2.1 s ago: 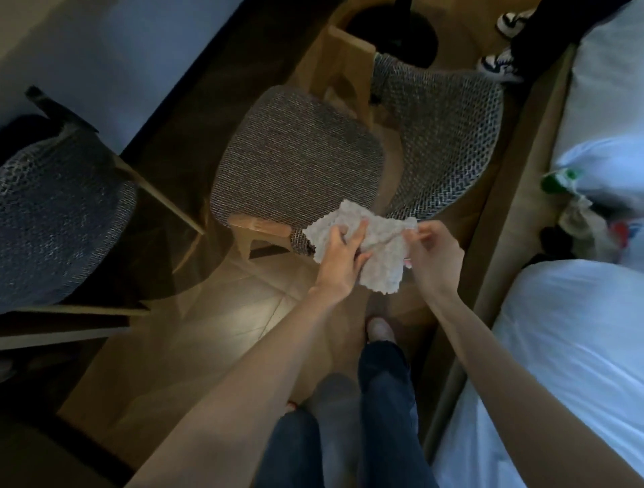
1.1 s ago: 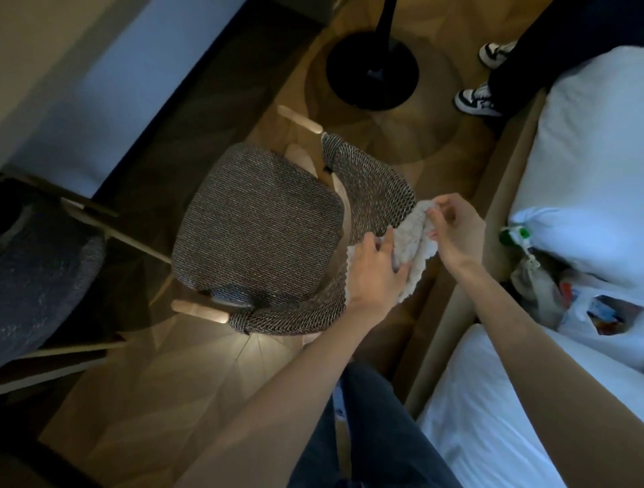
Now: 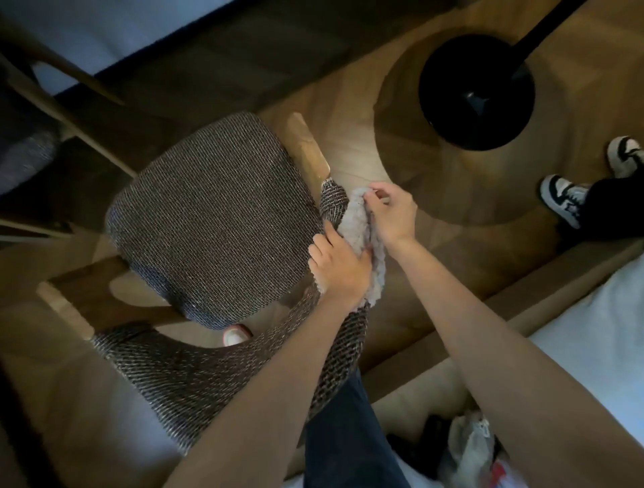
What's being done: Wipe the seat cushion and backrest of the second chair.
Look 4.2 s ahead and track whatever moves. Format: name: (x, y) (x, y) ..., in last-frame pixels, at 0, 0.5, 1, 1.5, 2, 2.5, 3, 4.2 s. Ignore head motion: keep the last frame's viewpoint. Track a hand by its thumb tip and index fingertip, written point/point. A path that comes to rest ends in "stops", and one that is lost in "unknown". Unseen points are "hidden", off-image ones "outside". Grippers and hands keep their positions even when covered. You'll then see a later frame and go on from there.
grey textured cleaning cloth: (358, 237) (334, 178) (291, 116) (233, 200) outside (324, 449) (384, 391) (296, 466)
woven grey chair with wooden arms: (231, 267) (231, 267) (231, 267) (231, 267) (231, 267) (237, 260) (255, 223) (261, 244)
left hand: (367, 242)/(321, 220) (341, 175)/(287, 164) (281, 117)/(265, 120) (211, 222)/(183, 187) (165, 486)/(154, 437) (240, 447)/(221, 401) (291, 394)/(275, 349) (180, 410)/(172, 400)
right hand: (368, 194)/(366, 188) (326, 126)/(322, 120) (296, 81)/(295, 75) (279, 158)/(270, 156) (209, 445)/(205, 422) (274, 452)/(270, 396) (318, 383)/(327, 317) (236, 479)/(253, 411)

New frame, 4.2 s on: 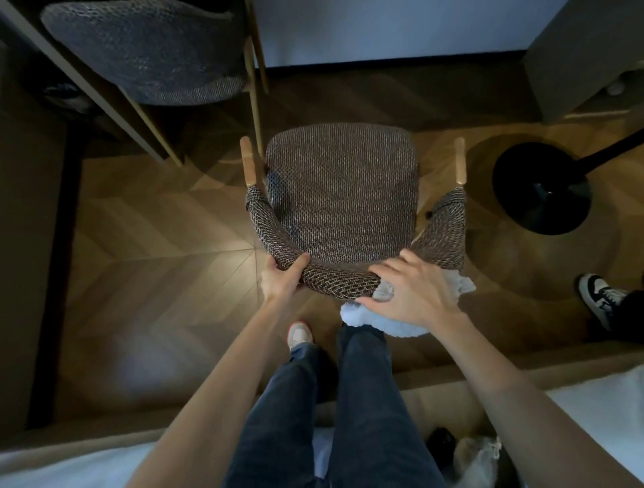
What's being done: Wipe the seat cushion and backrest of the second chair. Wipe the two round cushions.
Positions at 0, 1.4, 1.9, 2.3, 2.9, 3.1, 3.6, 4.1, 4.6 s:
grey textured cleaning cloth: (402, 307) (412, 38) outside outside (381, 15) (301, 44) outside outside outside
woven grey chair with wooden arms: (350, 213) (350, 91) (340, 99) (342, 91) (348, 60) (348, 60) (348, 60) hidden hidden
left hand: (308, 256)/(291, 258) (329, 31)/(309, 34) outside/(284, 2) outside (339, 24)/(334, 26) (238, 50)/(242, 45) outside outside outside
right hand: (359, 295)/(374, 267) (380, 28)/(390, 16) outside outside outside outside/(268, 8) outside outside outside

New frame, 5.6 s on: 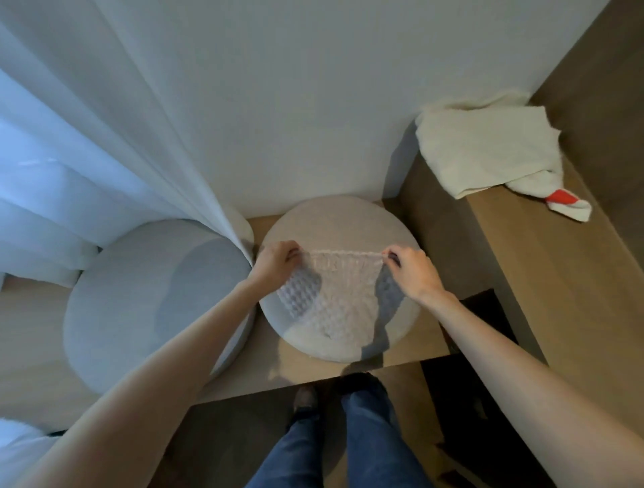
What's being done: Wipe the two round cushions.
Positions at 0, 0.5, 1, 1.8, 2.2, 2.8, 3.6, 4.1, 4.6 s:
grey textured cleaning cloth: (337, 296) (341, 235) (341, 293) (340, 287) (320, 287) (314, 290) (344, 252) (342, 257) (329, 207)
left hand: (294, 255)/(298, 258) (294, 249)/(302, 247) (298, 330)/(303, 325) (300, 292)/(287, 290) (296, 296)/(293, 296) (293, 299)/(296, 297) (315, 256)/(312, 249) (312, 266)/(308, 253) (326, 254)/(317, 238)
right hand: (385, 257)/(381, 256) (393, 240)/(387, 239) (386, 309)/(382, 311) (369, 280)/(379, 276) (329, 272)/(333, 265) (310, 306)/(303, 278) (342, 247)/(346, 221) (337, 264)/(335, 250) (319, 215)/(317, 199)

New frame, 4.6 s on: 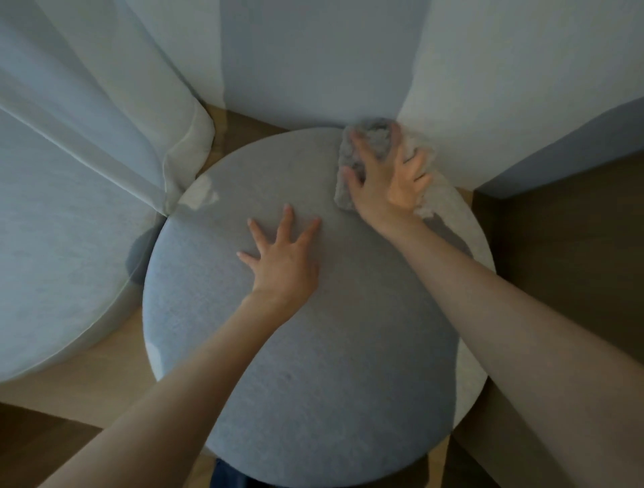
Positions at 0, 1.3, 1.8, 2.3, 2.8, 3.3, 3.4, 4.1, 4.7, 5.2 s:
grey textured cleaning cloth: (374, 164) (367, 145) (418, 176) (462, 206) (336, 148) (483, 222) (468, 206) (474, 215) (473, 215) (490, 241)
left hand: (316, 260)/(316, 216) (327, 266)/(322, 216) stops
right hand: (345, 170)/(358, 133) (349, 153)/(355, 116) (410, 185)/(414, 157) (432, 214)/(457, 190) (320, 170)/(320, 139) (468, 216)/(485, 210) (457, 197)/(472, 189) (455, 214)/(473, 198) (452, 231)/(468, 200) (467, 246)/(489, 223)

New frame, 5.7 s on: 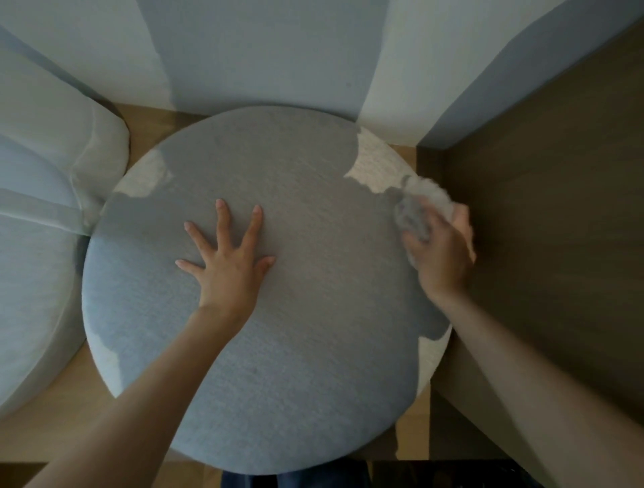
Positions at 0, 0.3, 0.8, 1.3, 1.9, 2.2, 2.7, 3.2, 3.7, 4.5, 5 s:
grey textured cleaning cloth: (423, 211) (343, 269) (430, 248) (448, 267) (393, 357) (387, 361) (413, 320) (425, 314) (310, 462) (282, 410) (194, 424)
left hand: (271, 256)/(257, 206) (272, 255)/(257, 209) (272, 255)/(260, 214) (291, 310)/(292, 267) (278, 356)/(281, 302) (259, 355)/(266, 300) (259, 354)/(267, 302) (256, 387)/(259, 335) (233, 432)/(243, 378) (158, 457)/(148, 403) (115, 444)/(101, 398)
right hand: (405, 228)/(418, 193) (326, 306)/(330, 257) (406, 269)/(426, 230) (427, 283)/(445, 250) (369, 366)/(393, 340) (359, 367)/(379, 333) (396, 341)/(404, 310) (414, 327)/(423, 294) (299, 474)/(296, 446) (271, 423)/(264, 393) (198, 467)/(181, 429)

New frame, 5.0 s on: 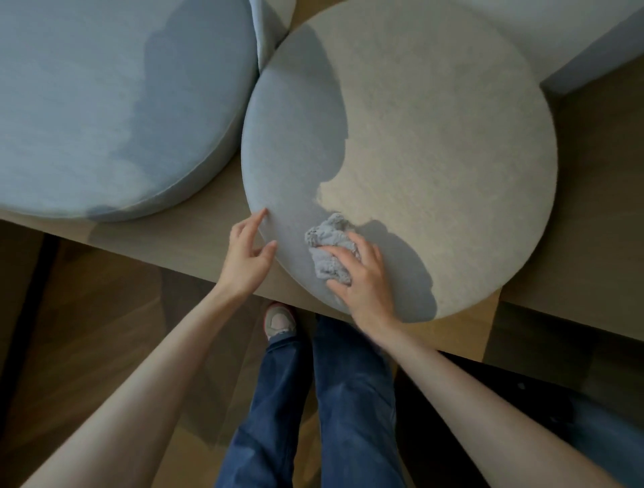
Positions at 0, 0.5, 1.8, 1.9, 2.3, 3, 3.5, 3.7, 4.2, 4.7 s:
grey textured cleaning cloth: (333, 248) (369, 26) (304, 248) (327, 277) (377, 245) (431, 33) (334, 109) (411, 32) (314, 86) (345, 112)
left hand: (275, 240)/(264, 206) (255, 168)/(238, 140) (248, 231)/(242, 205) (257, 234)/(250, 209) (291, 241)/(258, 218) (314, 205)/(249, 174) (316, 205)/(252, 172) stops
right hand: (328, 283)/(323, 248) (362, 47)/(369, 8) (312, 278)/(290, 259) (340, 309)/(320, 293) (376, 282)/(361, 262) (428, 27)/(434, 4) (338, 137)/(319, 118) (406, 47)/(404, 25) (323, 105)/(305, 80) (345, 143)/(343, 115)

